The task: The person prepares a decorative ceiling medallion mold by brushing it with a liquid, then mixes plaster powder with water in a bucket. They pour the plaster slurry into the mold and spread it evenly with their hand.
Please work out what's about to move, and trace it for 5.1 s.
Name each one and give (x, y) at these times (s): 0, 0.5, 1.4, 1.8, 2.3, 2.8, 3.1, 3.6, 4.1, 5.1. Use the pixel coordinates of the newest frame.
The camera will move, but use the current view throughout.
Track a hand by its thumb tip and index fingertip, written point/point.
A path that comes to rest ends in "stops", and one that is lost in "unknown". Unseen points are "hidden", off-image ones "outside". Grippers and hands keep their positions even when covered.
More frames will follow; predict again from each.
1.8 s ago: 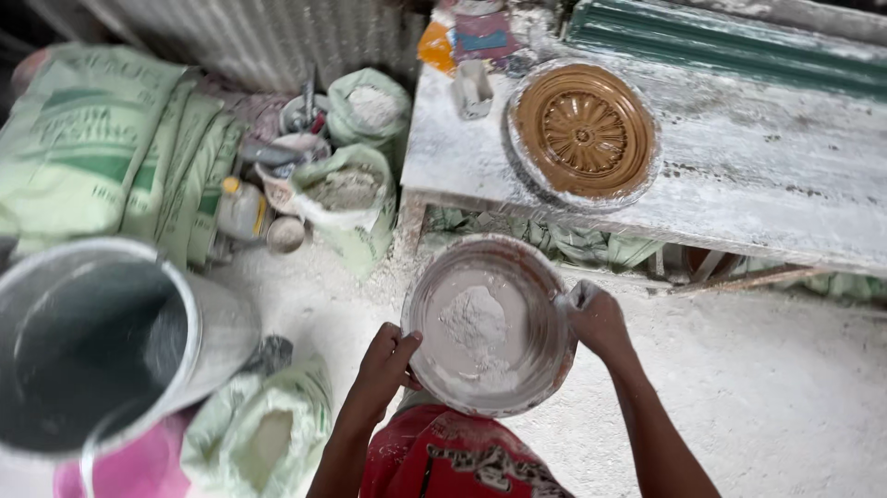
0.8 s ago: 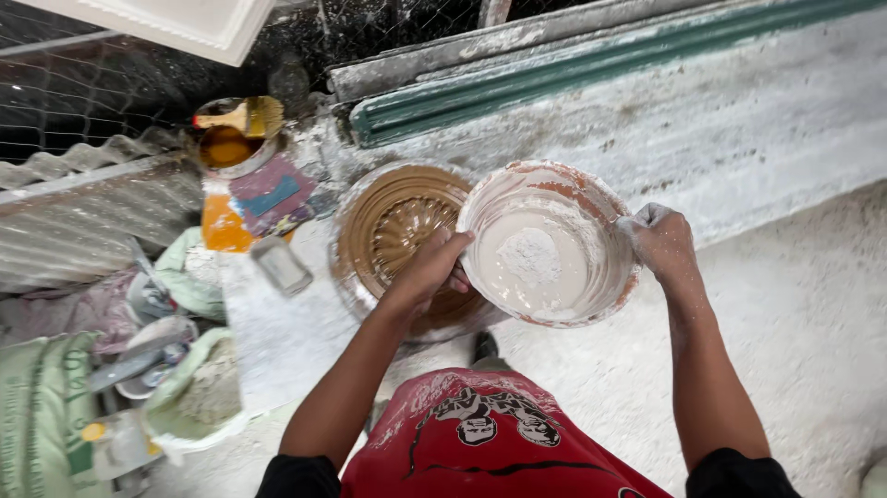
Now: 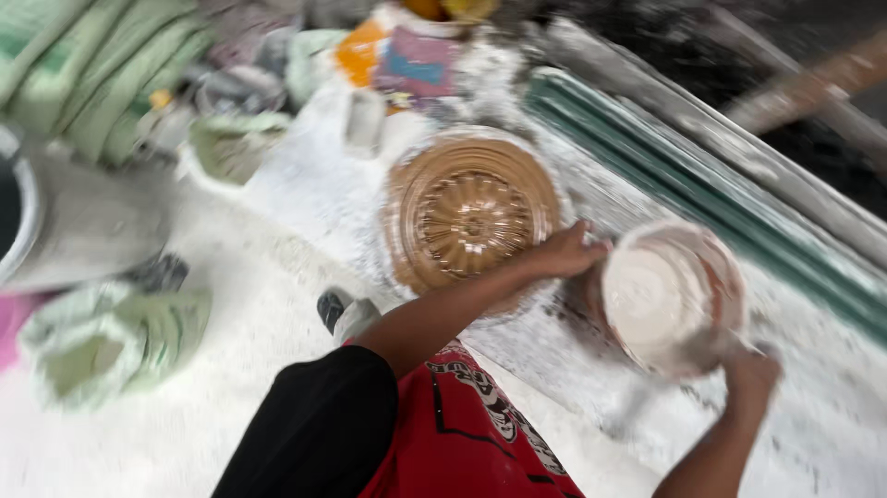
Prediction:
small rectangular plastic scoop: (364, 122) (364, 122) (364, 122) (364, 122) (363, 133) (300, 123) (283, 108) (354, 131) (345, 130) (345, 130)
left hand: (604, 244)/(585, 228) (346, 253)/(351, 240) (225, 225)/(238, 222) (350, 196)/(353, 178) (353, 169)/(360, 162) (283, 164)/(293, 159) (273, 153)/(283, 145) (341, 171)/(350, 157) (295, 176)/(308, 176) (338, 155)/(342, 141)
right hand: (725, 335)/(752, 339) (438, 228)/(441, 209) (328, 229)/(332, 222) (411, 271)/(410, 267) (386, 240)/(393, 231) (342, 205)/(352, 192) (377, 196)/(375, 195) (372, 172)/(369, 177) (332, 185)/(334, 183) (399, 264)/(399, 255)

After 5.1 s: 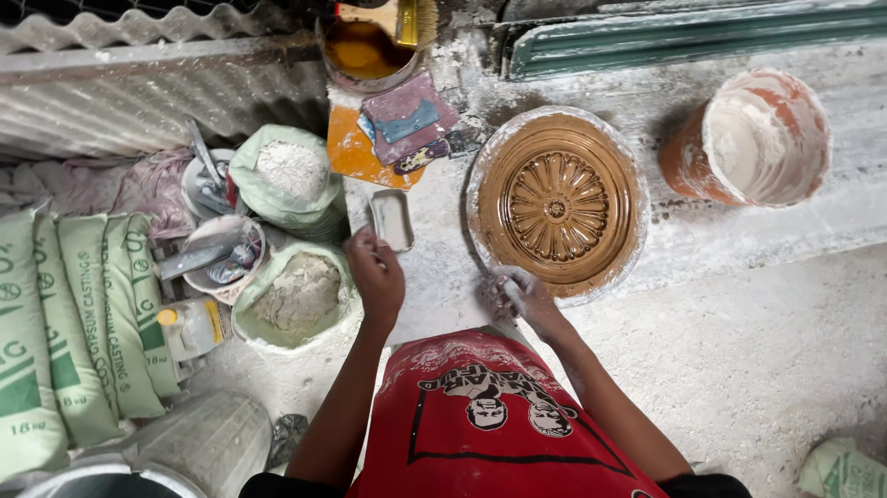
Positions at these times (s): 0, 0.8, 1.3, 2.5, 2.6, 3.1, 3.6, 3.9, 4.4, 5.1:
orange plaster-coated bucket: (751, 141) (751, 141) (751, 141) (751, 141) (751, 141) (751, 141) (751, 141) (751, 141) (751, 141) (703, 149)
round brown medallion mold: (556, 208) (558, 210) (549, 221) (549, 191) (548, 194) (555, 195) (573, 190) stops
left hand: (385, 243)/(374, 229) (456, 240)/(452, 223) (440, 256)/(434, 241) (445, 211)/(436, 201) (444, 213)/(435, 202) (442, 212)/(427, 203) (482, 215)/(453, 198) (542, 204)/(527, 183) (623, 203)/(616, 181) (676, 183)/(642, 171)
right hand: (503, 283)/(492, 275) (648, 246)/(652, 238) (627, 243)/(619, 243) (626, 219)/(617, 225) (624, 223)/(615, 228) (637, 232)/(623, 227) (687, 246)/(672, 248) (712, 177)/(705, 157) (701, 191)/(695, 197) (642, 151)/(644, 149)

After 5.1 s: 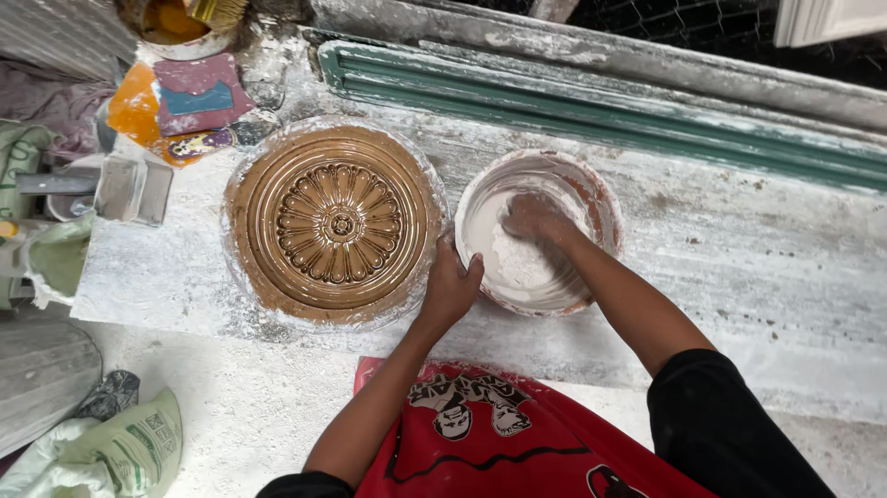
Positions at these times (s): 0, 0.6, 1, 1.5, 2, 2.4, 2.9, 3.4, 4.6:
left hand: (479, 257)/(458, 234) (459, 216)/(447, 189) (462, 219)/(454, 200) stops
right hand: (498, 218)/(511, 218) (518, 263)/(531, 259) (491, 244)/(493, 234) (475, 244)/(474, 221) (497, 233)/(492, 217) (499, 256)/(508, 257) (502, 245)/(510, 237) (485, 238)/(488, 227) (487, 243)/(491, 238)

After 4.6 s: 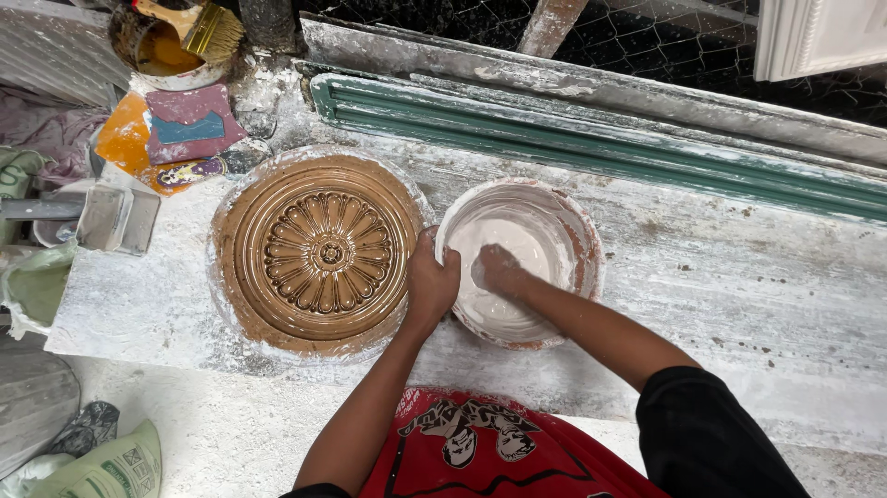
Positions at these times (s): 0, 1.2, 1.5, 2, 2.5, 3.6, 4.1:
right hand: (478, 270)/(482, 265) (479, 300)/(500, 289) (479, 278)/(495, 270) (486, 282)/(492, 279) (478, 284)/(478, 277) (489, 292)/(496, 285) (486, 293)/(499, 295)

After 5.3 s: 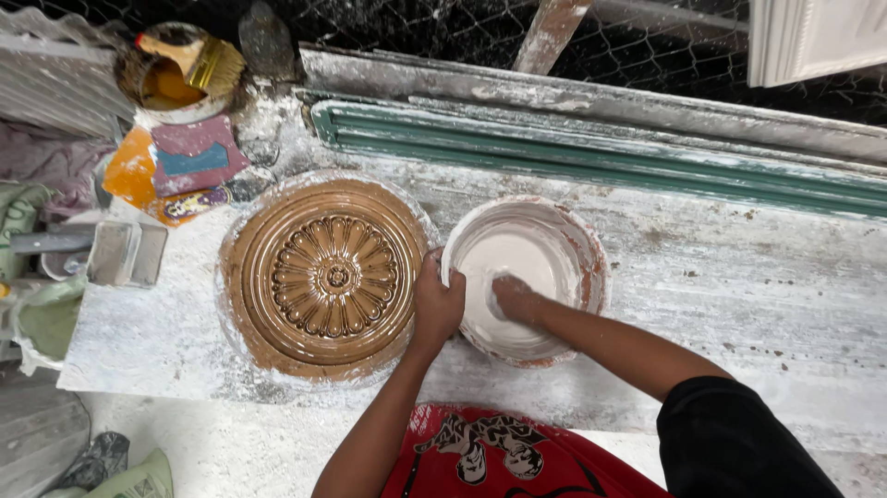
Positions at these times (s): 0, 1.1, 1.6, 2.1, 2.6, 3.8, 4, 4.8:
right hand: (486, 297)/(493, 294) (494, 304)/(501, 297) (486, 298)/(491, 292) (498, 284)/(502, 274) (513, 310)/(520, 303) (522, 316)/(531, 311) (510, 316)/(517, 312) (489, 317)/(493, 312)

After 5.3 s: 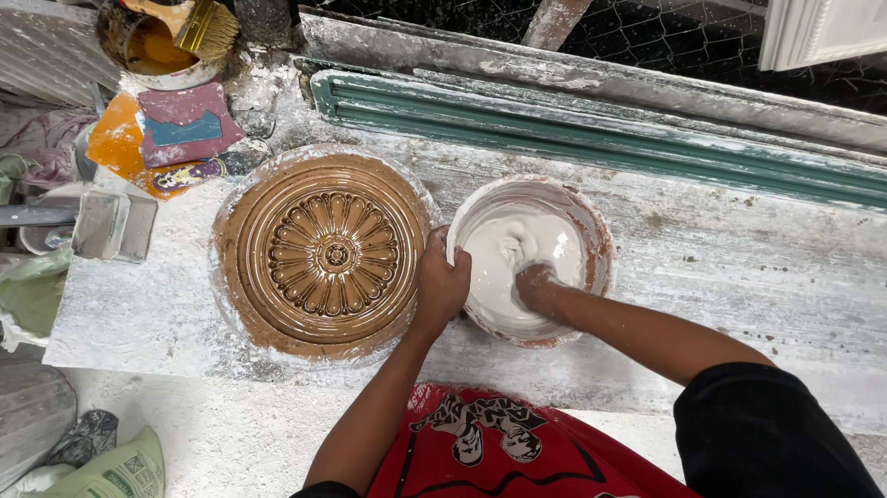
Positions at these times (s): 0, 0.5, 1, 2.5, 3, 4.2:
small rectangular plastic scoop: (114, 227) (114, 227) (114, 227) (468, 219) (503, 240) (530, 220)
left hand: (461, 251)/(456, 229) (461, 245)/(450, 224) (235, 208)/(210, 201) (428, 214)/(433, 194) (464, 234)/(469, 214) (513, 228)/(511, 200)
right hand: (525, 294)/(528, 290) (500, 266)/(503, 260) (505, 293)/(507, 286) (481, 289)/(487, 280) (520, 265)/(533, 271) (548, 243)/(546, 256)

